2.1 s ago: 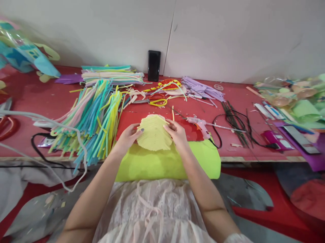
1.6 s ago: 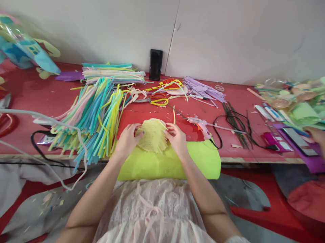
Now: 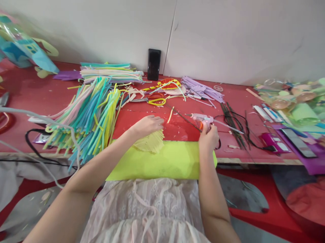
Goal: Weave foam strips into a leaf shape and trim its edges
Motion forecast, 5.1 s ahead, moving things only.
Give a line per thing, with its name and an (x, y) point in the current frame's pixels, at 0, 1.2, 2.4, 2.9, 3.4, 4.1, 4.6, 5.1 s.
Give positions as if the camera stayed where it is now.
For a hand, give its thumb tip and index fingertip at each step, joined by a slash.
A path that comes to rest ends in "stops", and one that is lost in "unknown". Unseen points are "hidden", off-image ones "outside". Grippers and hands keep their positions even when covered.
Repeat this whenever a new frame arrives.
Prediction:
pink hot glue gun: (204, 122) (176, 121) (173, 119) (174, 120) (173, 119) (174, 121) (176, 122) (178, 124)
left hand: (159, 128)/(160, 129) (155, 129)/(158, 127) (154, 133)/(155, 133) stops
right hand: (206, 123)/(208, 125) (174, 128)/(182, 122) (173, 127)/(178, 121) (175, 129)/(179, 124) (173, 127)/(178, 123) (176, 129)/(179, 125) (177, 131)/(181, 127) (179, 132)/(182, 129)

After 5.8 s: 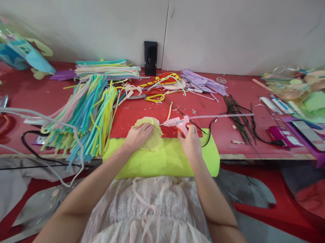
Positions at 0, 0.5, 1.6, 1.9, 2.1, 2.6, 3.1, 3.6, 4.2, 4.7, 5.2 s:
pink hot glue gun: (179, 123) (199, 119) (196, 120) stops
left hand: (152, 130)/(153, 129) (152, 130)/(154, 128) (149, 126)/(151, 120) (149, 126)/(152, 120) (149, 127)/(153, 120) (150, 129)/(154, 122) (150, 129)/(154, 122) (150, 129)/(154, 122) (150, 129)/(153, 123) (144, 126)/(145, 115) (145, 128)/(149, 119)
right hand: (181, 132)/(184, 128) (195, 124)/(204, 122) (161, 125)/(158, 124) (162, 126)/(158, 125) (162, 127)/(159, 126) (163, 129)/(158, 126) (161, 132)/(158, 126) (158, 132)/(157, 127) (158, 132)/(157, 127) (163, 130)/(161, 123) (157, 132)/(155, 126)

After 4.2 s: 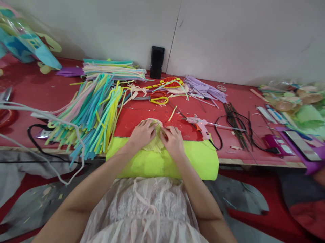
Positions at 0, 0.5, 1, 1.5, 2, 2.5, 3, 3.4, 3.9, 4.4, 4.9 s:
left hand: (154, 130)/(157, 124) (148, 127)/(150, 116) (149, 128)/(154, 120) (151, 130)/(157, 122) stops

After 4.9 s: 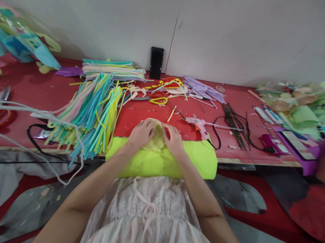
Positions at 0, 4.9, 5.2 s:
short pale yellow strip: (172, 114) (167, 101) (164, 105)
right hand: (165, 131)/(162, 126) (168, 102)/(166, 99) (166, 101)/(167, 100)

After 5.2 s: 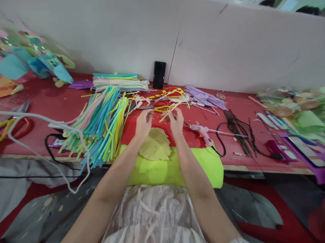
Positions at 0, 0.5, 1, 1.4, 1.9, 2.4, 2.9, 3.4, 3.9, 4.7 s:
short pale yellow strip: (168, 113) (162, 114) (163, 112) (166, 114) (161, 110) (157, 114) (156, 115) (155, 115) (154, 114) (160, 116)
left hand: (151, 113)/(155, 109) (158, 118)/(159, 118) (155, 116)/(155, 115) (162, 122)/(161, 120) (154, 117)/(154, 116) (154, 118)/(156, 116) (154, 116)/(155, 116) (153, 116)/(154, 117) (152, 114)/(152, 116) (154, 132)/(152, 129)
right hand: (170, 110)/(171, 108) (165, 113)/(161, 110) (163, 113)/(161, 108) (167, 113)/(163, 107) (174, 111)/(168, 109) (160, 116)/(158, 114) (159, 118)/(155, 116) (158, 118)/(154, 115) (158, 118)/(155, 117) (166, 121)/(167, 123)

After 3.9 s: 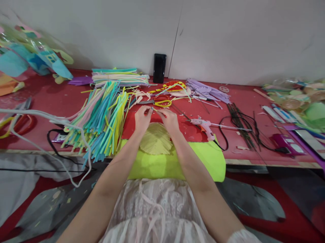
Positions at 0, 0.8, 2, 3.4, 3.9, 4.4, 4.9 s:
pale yellow woven leaf: (156, 139) (155, 138) (159, 133) (158, 135) (160, 132) (162, 130) (160, 133)
short pale yellow strip: (154, 109) (161, 110) (161, 115) (158, 117) (155, 113) (154, 112) (159, 115)
left hand: (152, 109)/(153, 111) (155, 127)/(152, 124) (157, 118)/(158, 118) (158, 125)/(157, 120) (157, 120)/(156, 116) (155, 119)/(155, 114) (158, 122)/(157, 118)
right hand: (159, 113)/(155, 112) (167, 116)/(167, 118) (168, 120)/(167, 120) (166, 129)/(166, 120) (176, 121)/(171, 128) (173, 130)/(174, 131) (167, 116)/(167, 117)

